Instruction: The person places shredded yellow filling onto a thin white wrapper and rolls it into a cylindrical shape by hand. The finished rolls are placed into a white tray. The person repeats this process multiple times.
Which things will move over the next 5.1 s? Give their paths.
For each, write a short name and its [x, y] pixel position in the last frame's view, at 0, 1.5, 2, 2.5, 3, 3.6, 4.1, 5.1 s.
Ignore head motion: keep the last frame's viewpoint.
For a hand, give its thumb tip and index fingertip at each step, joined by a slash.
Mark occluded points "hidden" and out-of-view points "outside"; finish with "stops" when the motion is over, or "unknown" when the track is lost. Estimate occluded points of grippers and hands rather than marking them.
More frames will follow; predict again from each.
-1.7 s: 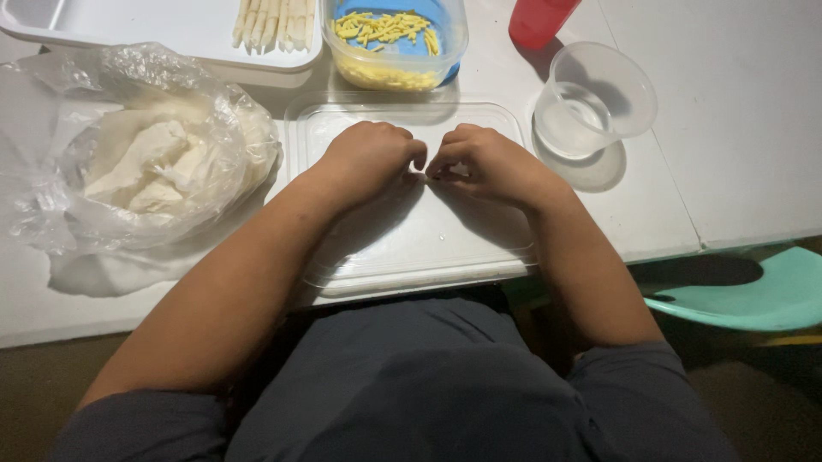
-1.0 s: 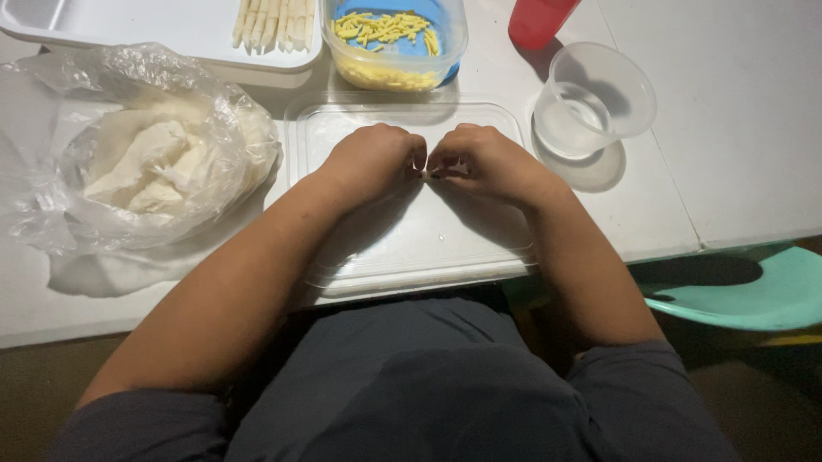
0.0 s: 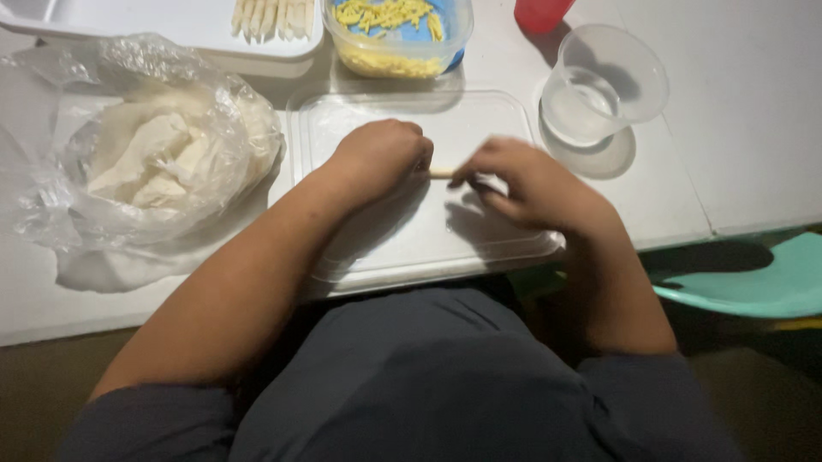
thin rolled white wrapper: [434, 175] [446, 180] [439, 175] [438, 173] [438, 168] [431, 157] [455, 112] [446, 71]
left hand: [417, 171]/[417, 171] [415, 174]/[415, 174] [421, 176]/[422, 169] [420, 167]/[426, 171] [428, 167]/[429, 166] [431, 153]/[424, 164] [427, 90]/[435, 94] [435, 80]/[439, 70]
right hand: [479, 199]/[455, 185] [500, 188]/[454, 148] [449, 187]/[453, 178] [448, 181]/[450, 173] [446, 179]/[448, 168] [446, 157]/[445, 146] [464, 130]/[460, 117] [457, 85]/[456, 75]

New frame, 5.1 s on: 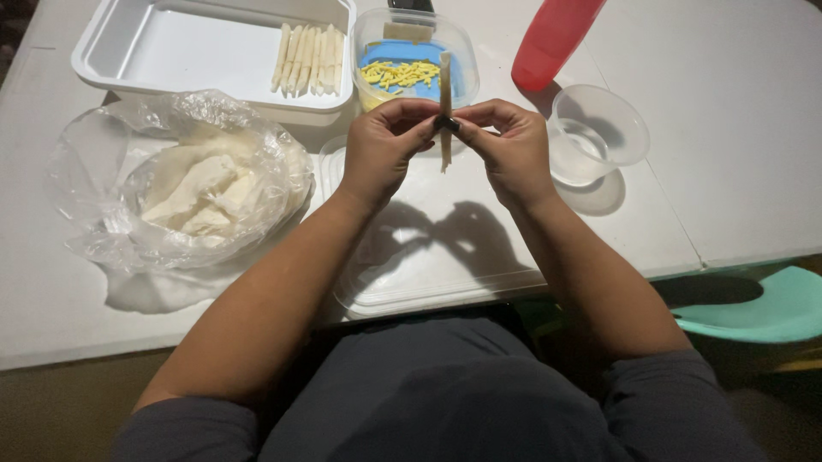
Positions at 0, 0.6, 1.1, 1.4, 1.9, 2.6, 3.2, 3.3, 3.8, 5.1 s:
thin rolled white wrapper: [446, 113] [431, 112] [448, 119] [458, 125] [464, 116] [456, 82] outside outside [277, 15] [277, 19]
left hand: [436, 121]/[439, 112] [418, 123]/[428, 110] [441, 133]/[442, 119] [453, 134]/[454, 123] [453, 133]/[444, 120] [448, 96]/[442, 79] outside outside [277, 7]/[265, 14] [283, 11]/[277, 12]
right hand: [455, 124]/[454, 116] [593, 91]/[587, 90] [555, 125]/[544, 90] [489, 155]/[499, 100] [471, 193]/[503, 109] [462, 169]/[493, 80] [515, 148]/[511, 97] [513, 149]/[510, 97] [494, 171]/[489, 118] [483, 176]/[472, 123]

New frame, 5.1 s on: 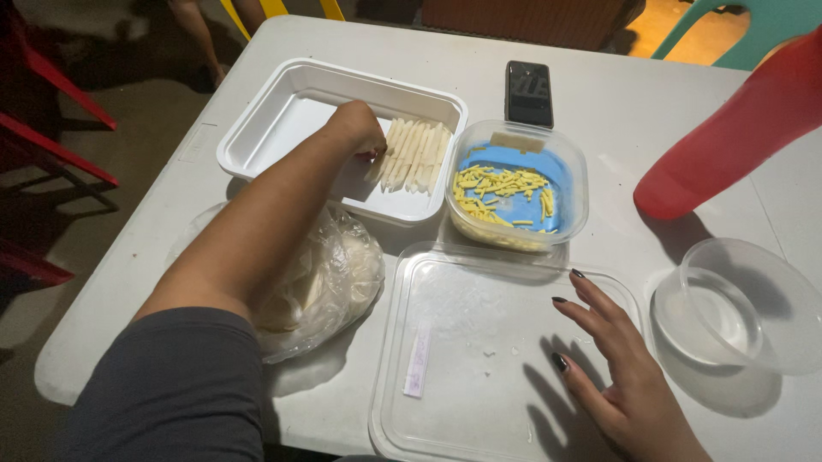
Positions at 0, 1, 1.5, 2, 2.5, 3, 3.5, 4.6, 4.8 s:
thin rolled white wrapper: [376, 157] [365, 141] [370, 143] [375, 145] [376, 148] stops
left hand: [383, 150]/[377, 151] [341, 154]/[344, 145] [360, 142]/[354, 134] [365, 148]/[367, 157] [369, 153]/[364, 149] [377, 141]/[379, 143] stops

